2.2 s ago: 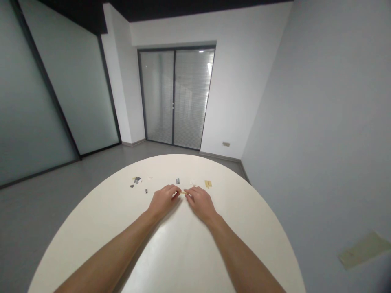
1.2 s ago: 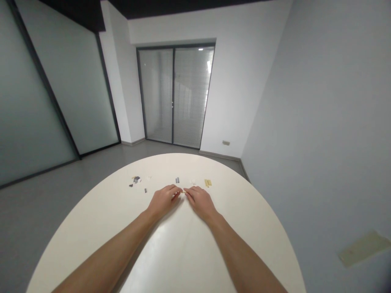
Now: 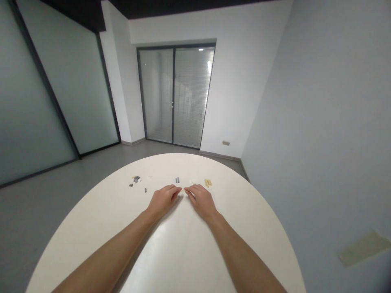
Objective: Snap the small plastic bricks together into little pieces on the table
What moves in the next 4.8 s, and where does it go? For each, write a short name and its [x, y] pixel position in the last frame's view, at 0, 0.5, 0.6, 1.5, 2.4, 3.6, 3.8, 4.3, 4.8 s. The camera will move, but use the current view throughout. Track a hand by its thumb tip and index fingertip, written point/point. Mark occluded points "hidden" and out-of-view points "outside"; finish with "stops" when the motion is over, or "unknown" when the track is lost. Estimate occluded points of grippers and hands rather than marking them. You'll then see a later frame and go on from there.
tan plastic brick piece: [184, 190] [192, 184] [198, 181] [209, 183] stops
left hand: [177, 193]/[181, 191] [178, 193]/[179, 194] [178, 194]/[179, 195] [177, 195]/[178, 198] [177, 194]/[178, 197] [164, 188]/[160, 181] [167, 190]/[168, 183] [176, 196]/[181, 192] [180, 199]/[184, 197]
right hand: [187, 192]/[183, 191] [198, 186]/[195, 185] [204, 184]/[201, 183] [211, 184]/[211, 185] [209, 183]/[210, 183] [195, 189]/[196, 192] [195, 189]/[195, 192] [187, 197]/[184, 197] [184, 200]/[183, 199]

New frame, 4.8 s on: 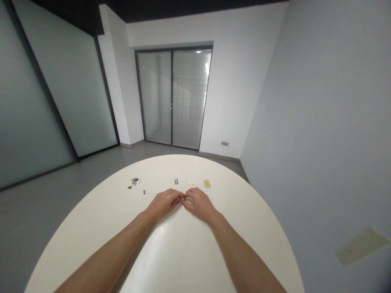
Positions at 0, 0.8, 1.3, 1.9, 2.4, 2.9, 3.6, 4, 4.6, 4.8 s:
right hand: [183, 200]/[182, 199] [184, 198]/[182, 192] [184, 198]/[183, 193] [186, 198]/[183, 193] [187, 198]/[185, 194] [187, 198]/[185, 194] [186, 197]/[184, 193] [185, 196]/[183, 191] stops

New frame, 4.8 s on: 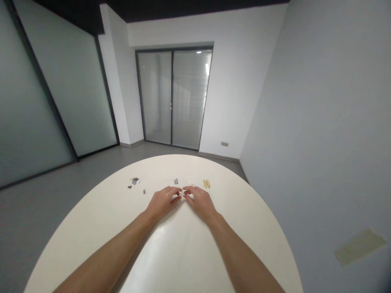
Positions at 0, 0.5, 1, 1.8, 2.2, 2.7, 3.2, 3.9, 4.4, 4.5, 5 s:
right hand: [185, 196]/[182, 190] [184, 196]/[182, 192] [184, 196]/[182, 196] [185, 197]/[184, 198] [184, 197]/[184, 197] [184, 195]/[183, 197] stops

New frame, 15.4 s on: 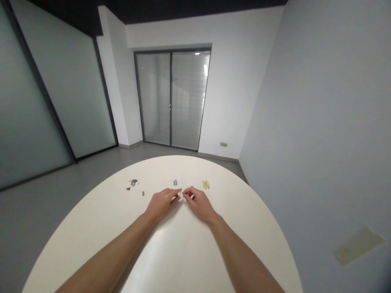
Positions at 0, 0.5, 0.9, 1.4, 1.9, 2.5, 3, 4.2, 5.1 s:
white plastic brick piece: [181, 195] [182, 195] [183, 196] [195, 188] [193, 183] stops
left hand: [177, 197]/[181, 191] [177, 197]/[179, 195] [179, 198]/[181, 198] [178, 200]/[181, 201] [178, 199]/[181, 201] [179, 199]/[181, 200] [178, 199]/[181, 200] [154, 188]/[142, 185] [155, 188]/[146, 187]
right hand: [185, 195]/[182, 195] [182, 199]/[182, 194] [184, 197]/[183, 194] [195, 189]/[195, 187] [194, 182]/[195, 181] [193, 183]/[194, 183] [192, 184]/[194, 182] [194, 194]/[193, 189] [194, 195]/[193, 190]

